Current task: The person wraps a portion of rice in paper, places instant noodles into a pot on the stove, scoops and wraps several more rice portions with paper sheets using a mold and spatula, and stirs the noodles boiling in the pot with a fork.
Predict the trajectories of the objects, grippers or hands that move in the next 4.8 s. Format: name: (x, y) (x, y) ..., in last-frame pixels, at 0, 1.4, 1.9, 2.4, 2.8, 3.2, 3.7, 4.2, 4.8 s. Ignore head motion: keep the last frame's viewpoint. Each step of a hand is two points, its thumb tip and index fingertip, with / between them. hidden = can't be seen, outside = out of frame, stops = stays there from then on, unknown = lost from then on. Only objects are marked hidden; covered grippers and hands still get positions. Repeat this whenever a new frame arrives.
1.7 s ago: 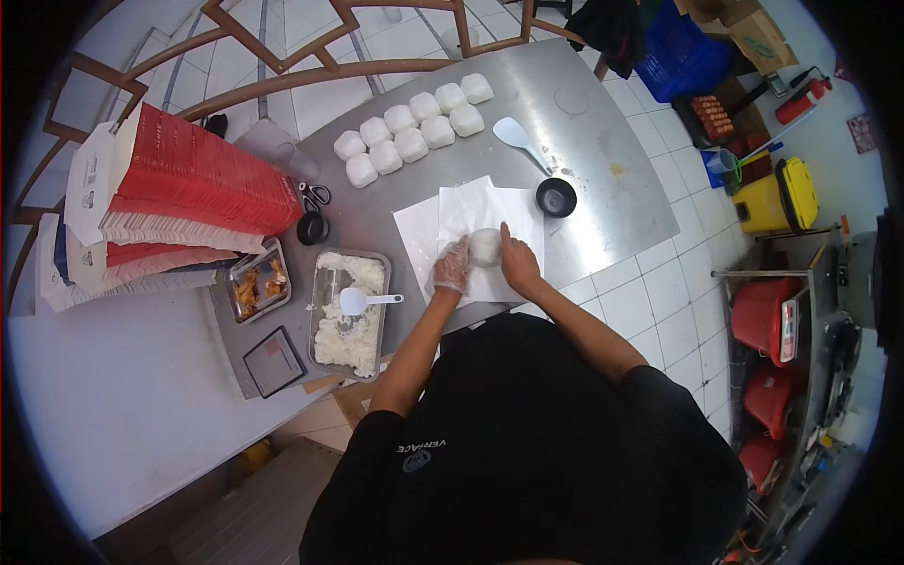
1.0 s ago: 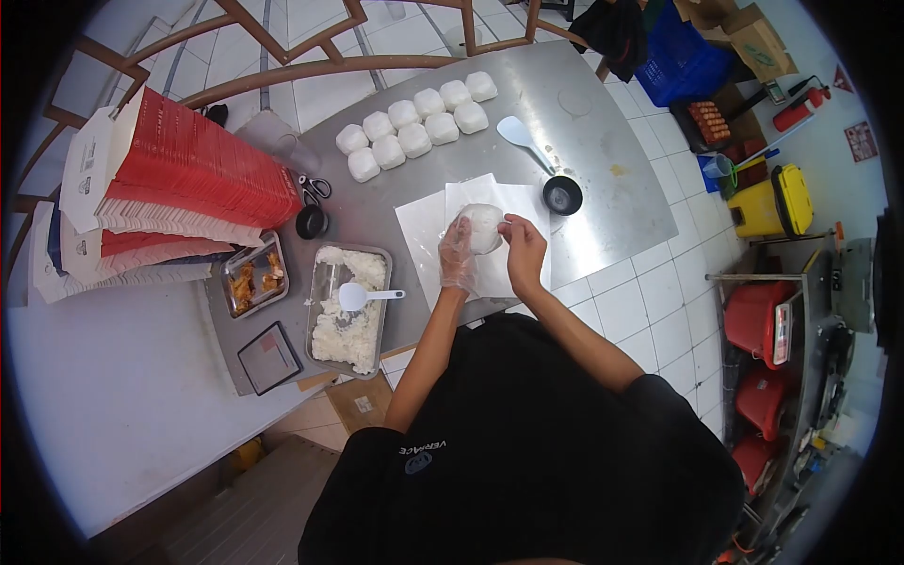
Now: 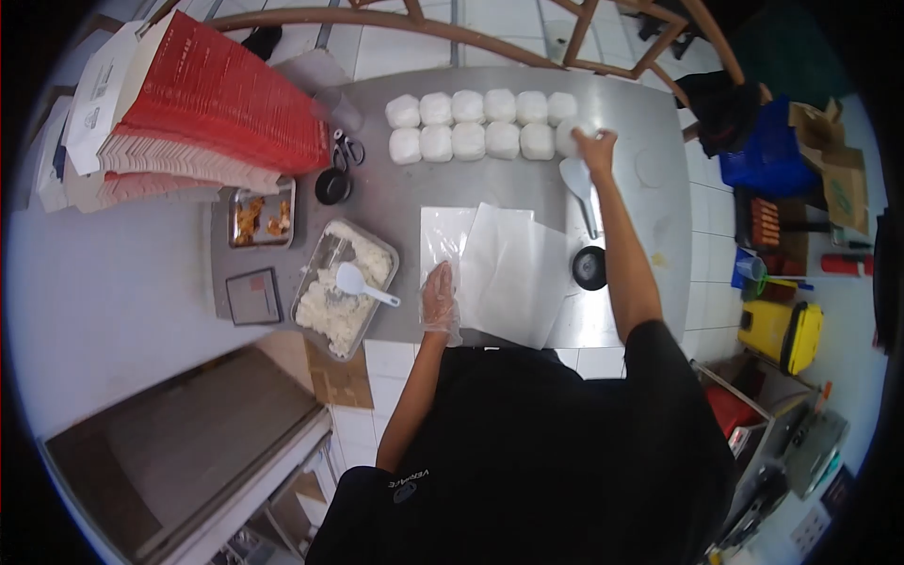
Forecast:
left hand: (447, 269)/(445, 259) (628, 514)/(634, 507) (623, 496)/(626, 485) (669, 544)/(672, 542) outside/(703, 560) (695, 562)/(709, 554) (702, 562)/(713, 559) outside outside
right hand: (572, 129)/(600, 130) (521, 436)/(523, 430) (522, 561)/(521, 559) (583, 556)/(583, 555) (610, 561)/(608, 562) outside outside outside outside

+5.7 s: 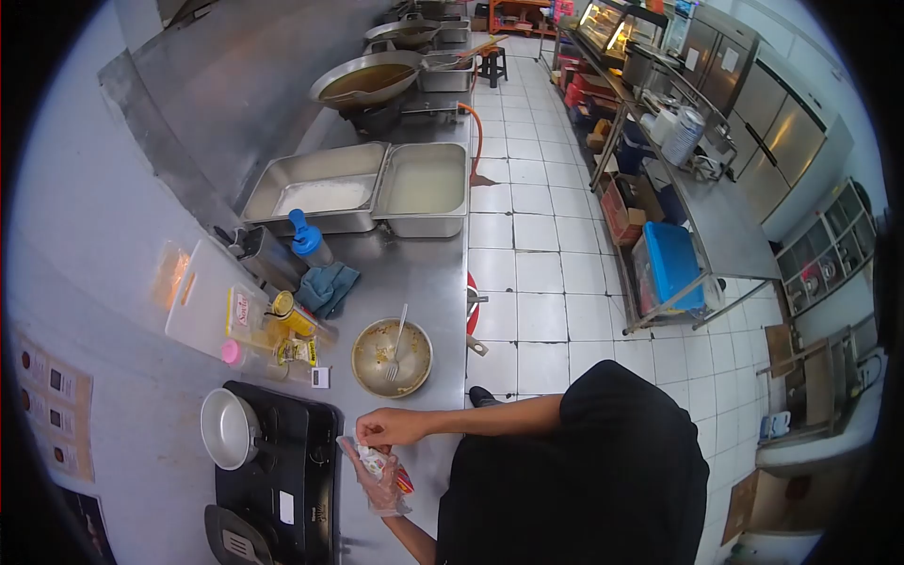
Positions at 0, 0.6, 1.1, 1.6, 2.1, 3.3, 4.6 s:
instant noodle packet: (384, 465) (384, 468) (377, 478) (377, 472) (384, 459) (403, 471) (387, 470)
left hand: (394, 458)/(346, 438) (383, 473)/(358, 453) (364, 495)/(345, 452) (392, 493)/(338, 470) (383, 472)/(359, 464) (388, 493)/(383, 493) (366, 495)/(365, 492)
right hand: (364, 443)/(365, 448) (364, 445)/(363, 442) (352, 463)/(344, 455) (354, 468)/(363, 462) (359, 466)/(373, 461) (380, 477)/(371, 486) (361, 469)/(357, 467)

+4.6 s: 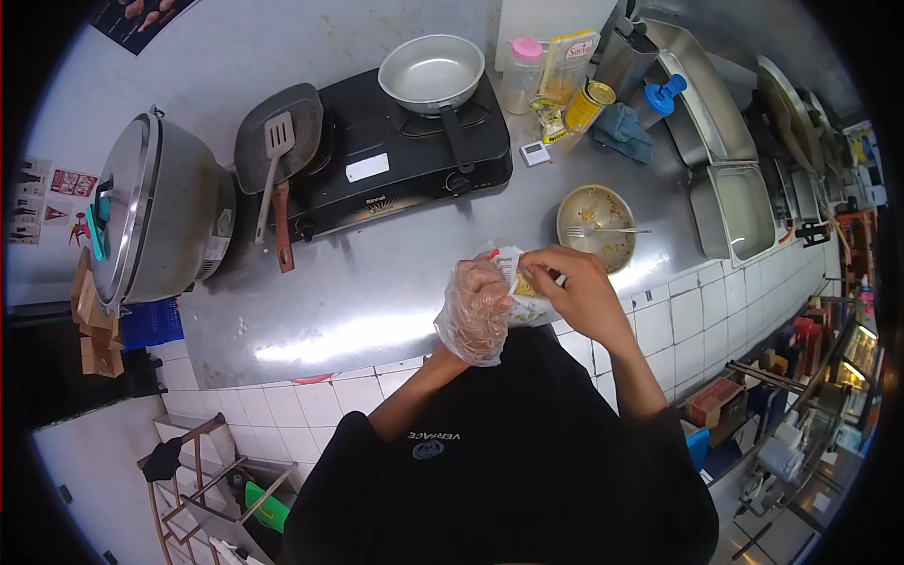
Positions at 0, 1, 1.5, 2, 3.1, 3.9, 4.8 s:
instant noodle packet: (517, 288) (495, 266) (473, 254) (437, 231) (440, 244) (440, 244) hidden
dry noodle block: (527, 285) (512, 255) (494, 233) (437, 51) (426, 77) hidden hidden
left hand: (511, 295)/(508, 288) (528, 287)/(496, 234) (502, 263)/(456, 223) (449, 242)/(420, 221) (464, 464)/(458, 466) (424, 542)/(419, 539) outside
right hand: (535, 272)/(530, 264) (524, 273)/(525, 244) (505, 243)/(507, 217) (434, 36)/(444, 31) (474, 381)/(478, 370) (436, 443)/(436, 438) outside/(263, 564)

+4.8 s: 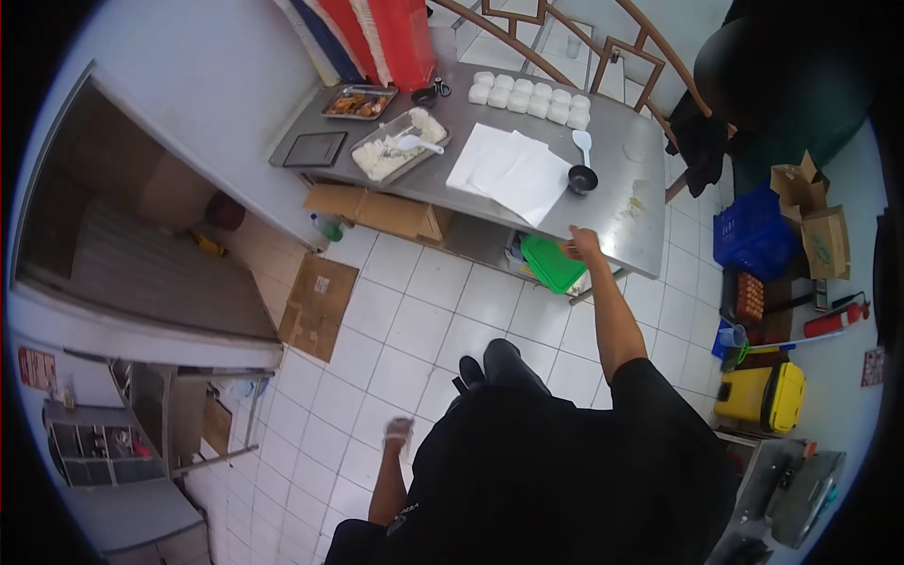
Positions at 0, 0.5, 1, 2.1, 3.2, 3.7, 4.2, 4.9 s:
black rice mold bowl: (582, 179) (525, 154) (354, 115) (368, 109) (374, 134) (378, 127) (373, 107) (375, 118)
white rice spatula: (417, 144) (417, 144) (413, 142) (418, 142) (400, 148) (390, 139) (389, 125) (387, 133)
left hand: (409, 419)/(412, 420) (422, 190)/(399, 165) (371, 132)/(352, 121) (378, 136)/(376, 111) (376, 150)/(390, 134) (386, 144)/(386, 120) (382, 129)/(381, 103) (378, 139)/(382, 108)
right hand: (568, 224)/(567, 236) (535, 174)/(534, 179) (416, 137)/(428, 136) (404, 141)/(413, 136) (395, 141)/(399, 146) (379, 138)/(386, 133) (379, 115)/(385, 115) (385, 120)/(388, 125)

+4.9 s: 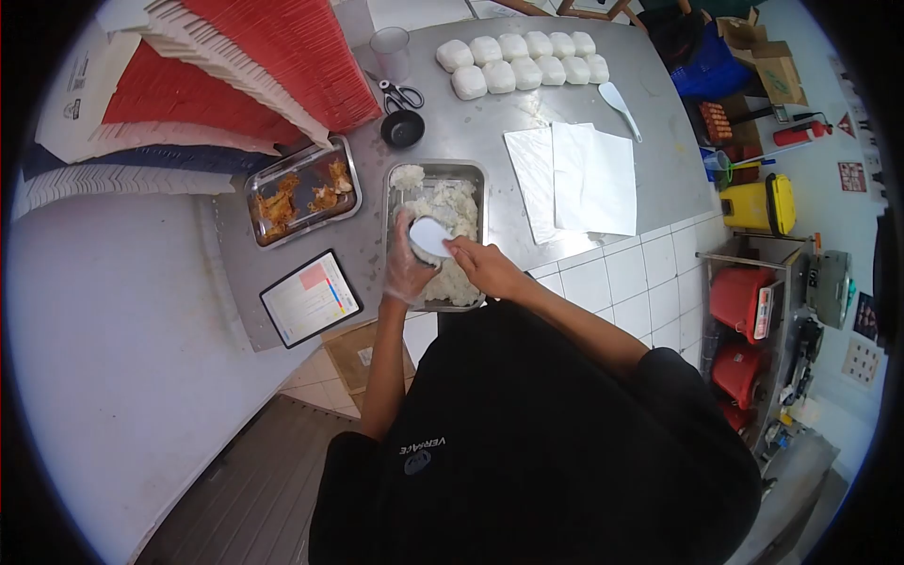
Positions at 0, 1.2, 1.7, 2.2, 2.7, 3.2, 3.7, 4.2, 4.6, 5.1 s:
black rice mold bowl: (425, 244) (606, 174) (648, 162) stops
white rice spatula: (436, 240) (465, 233) stops
molded rice portion: (422, 250) hidden (591, 183) stops
white wrapping paper sheet: (595, 179) (595, 179) (573, 179) (577, 175) (584, 175) (586, 174) (584, 173) stops
left hand: (444, 264)/(405, 213) (567, 200)/(549, 199) (541, 218)/(538, 226) (534, 220)/(531, 229) (592, 222)/(581, 212) (590, 216)/(579, 218) (597, 217)/(584, 216) (551, 189)/(543, 190) (544, 187)/(535, 187) (581, 200)/(587, 187)
right hand: (458, 246)/(452, 242) (609, 186)/(614, 154) (648, 170)/(662, 162) (616, 223)/(609, 215) (609, 219)/(610, 210) (615, 207)/(611, 209) (612, 206)/(611, 208) (613, 176)/(609, 178) (615, 182)/(620, 194) (615, 167)/(613, 182)

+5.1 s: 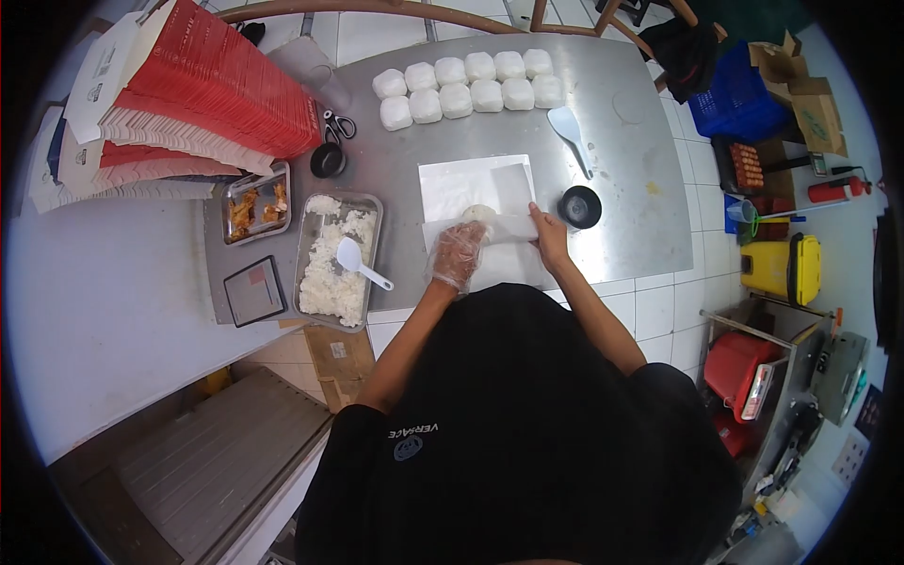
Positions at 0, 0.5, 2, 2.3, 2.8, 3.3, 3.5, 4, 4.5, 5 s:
molded rice portion: (479, 223) (479, 224) (483, 224) (481, 224) (481, 225) (459, 209) (459, 212) (470, 220) (480, 216) (491, 204)
white wrapping paper sheet: (480, 209) (479, 209) (482, 208) (480, 207) (480, 209) (471, 192) (467, 193) (475, 202) (479, 215) (490, 203)
left hand: (475, 242)/(485, 228) (475, 236)/(483, 222) (456, 216)/(451, 216) (458, 214)/(456, 212) (465, 228)/(459, 218) (453, 196)/(444, 191) (446, 198)/(447, 198) (452, 203)/(460, 203) (463, 215)/(474, 218) (445, 214)/(442, 196)
right hand: (530, 208)/(528, 224) (494, 198)/(510, 178) (505, 227)/(513, 210) (503, 225)/(503, 212) (499, 237)/(507, 204) (484, 229)/(485, 192) (484, 220)/(487, 193) (470, 213)/(480, 210) (486, 211)/(491, 205) (499, 201)/(503, 195)

